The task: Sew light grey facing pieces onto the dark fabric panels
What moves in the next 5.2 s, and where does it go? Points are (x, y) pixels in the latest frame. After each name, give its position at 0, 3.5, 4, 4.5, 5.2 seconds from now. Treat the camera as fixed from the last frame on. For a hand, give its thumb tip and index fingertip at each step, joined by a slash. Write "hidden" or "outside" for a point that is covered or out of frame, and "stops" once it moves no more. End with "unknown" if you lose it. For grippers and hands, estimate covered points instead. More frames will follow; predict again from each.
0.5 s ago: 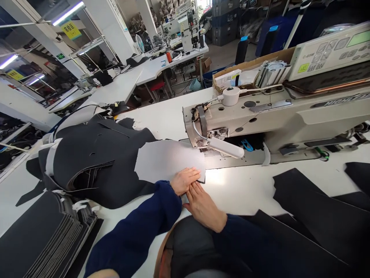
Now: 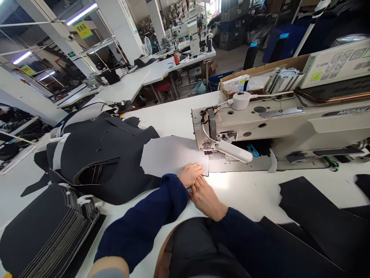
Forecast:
light grey facing piece: (173, 156) hidden outside hidden hidden
large dark fabric panel: (123, 165) (153, 183) (179, 205) outside hidden
left hand: (195, 176)/(205, 171) (173, 222)/(178, 200) unknown

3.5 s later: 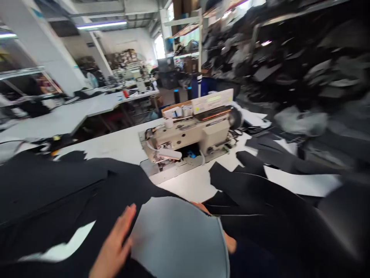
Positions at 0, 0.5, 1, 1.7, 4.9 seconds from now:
light grey facing piece: hidden (191, 239) outside outside hidden
large dark fabric panel: (107, 202) (134, 201) (307, 218) (360, 275) hidden

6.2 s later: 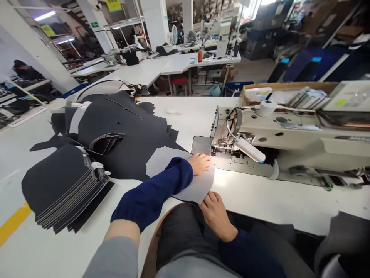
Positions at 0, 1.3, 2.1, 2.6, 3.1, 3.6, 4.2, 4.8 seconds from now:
light grey facing piece: (179, 175) (181, 163) (186, 155) (187, 154) (187, 152) (187, 149) (187, 144) (187, 139)
large dark fabric panel: (134, 147) (143, 141) (144, 140) stops
left hand: (209, 171)/(207, 166) (208, 158)/(204, 158) (211, 149)/(210, 149) (199, 176)/(207, 170) (203, 170)/(210, 166) (203, 166)/(207, 168) (209, 159)/(208, 159) (210, 154)/(209, 152)
right hand: (204, 204)/(197, 202) (201, 193)/(200, 192) (211, 181)/(206, 183) (208, 184)/(204, 182) (198, 186)/(198, 176) (191, 180)/(195, 171) (198, 170)/(196, 164) (201, 165)/(198, 159)

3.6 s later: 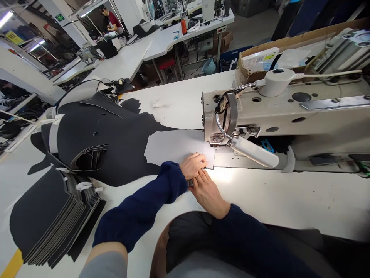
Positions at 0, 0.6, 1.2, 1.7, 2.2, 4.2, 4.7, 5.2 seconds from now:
light grey facing piece: (178, 149) (178, 143) (177, 137) (175, 138) (173, 140) hidden hidden hidden
left hand: (200, 167)/(205, 167) (206, 156)/(206, 157) (206, 150)/(206, 147) (199, 148)/(205, 143) (188, 151)/(193, 145) outside (203, 185)/(212, 176) (140, 133)/(135, 125)
right hand: (188, 185)/(191, 174) (195, 172)/(192, 164) (197, 165)/(194, 158) (201, 190)/(198, 180) (203, 200)/(197, 188) unknown

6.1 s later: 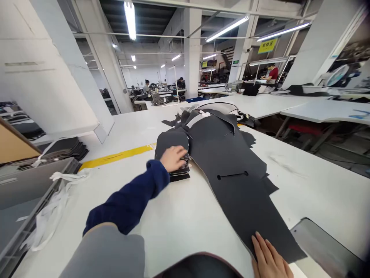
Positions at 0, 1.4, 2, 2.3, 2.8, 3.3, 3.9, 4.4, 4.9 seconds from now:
light grey facing piece: (172, 144) (280, 259) (269, 252) (271, 253) (274, 231) (282, 232) (287, 236) (288, 237) (287, 232)
large dark fabric panel: (225, 162) (255, 189) (255, 190) (257, 191) (255, 182) (257, 179) (268, 186) (272, 190) (267, 186)
left hand: (186, 165)/(188, 156) outside outside outside (325, 272)/(318, 267) (330, 270)/(326, 269) outside outside (289, 272)/outside
right hand: (256, 256)/(254, 236) outside outside outside outside outside outside outside (265, 274)/(277, 266)

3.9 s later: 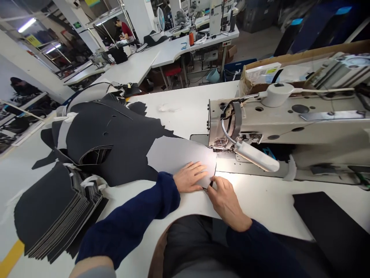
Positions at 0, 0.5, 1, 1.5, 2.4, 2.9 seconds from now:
light grey facing piece: (180, 159) (181, 158) (181, 154) (181, 150) (180, 141) (181, 142)
left hand: (203, 186)/(208, 174) (200, 177)/(210, 173) (196, 173)/(209, 170) (202, 165)/(211, 161) (204, 153)/(212, 148) (192, 156)/(198, 145)
right hand: (211, 189)/(208, 187) (205, 193)/(204, 184) (189, 190)/(191, 178) (192, 179)/(195, 169) (201, 171)/(199, 164) (209, 180)/(207, 172)

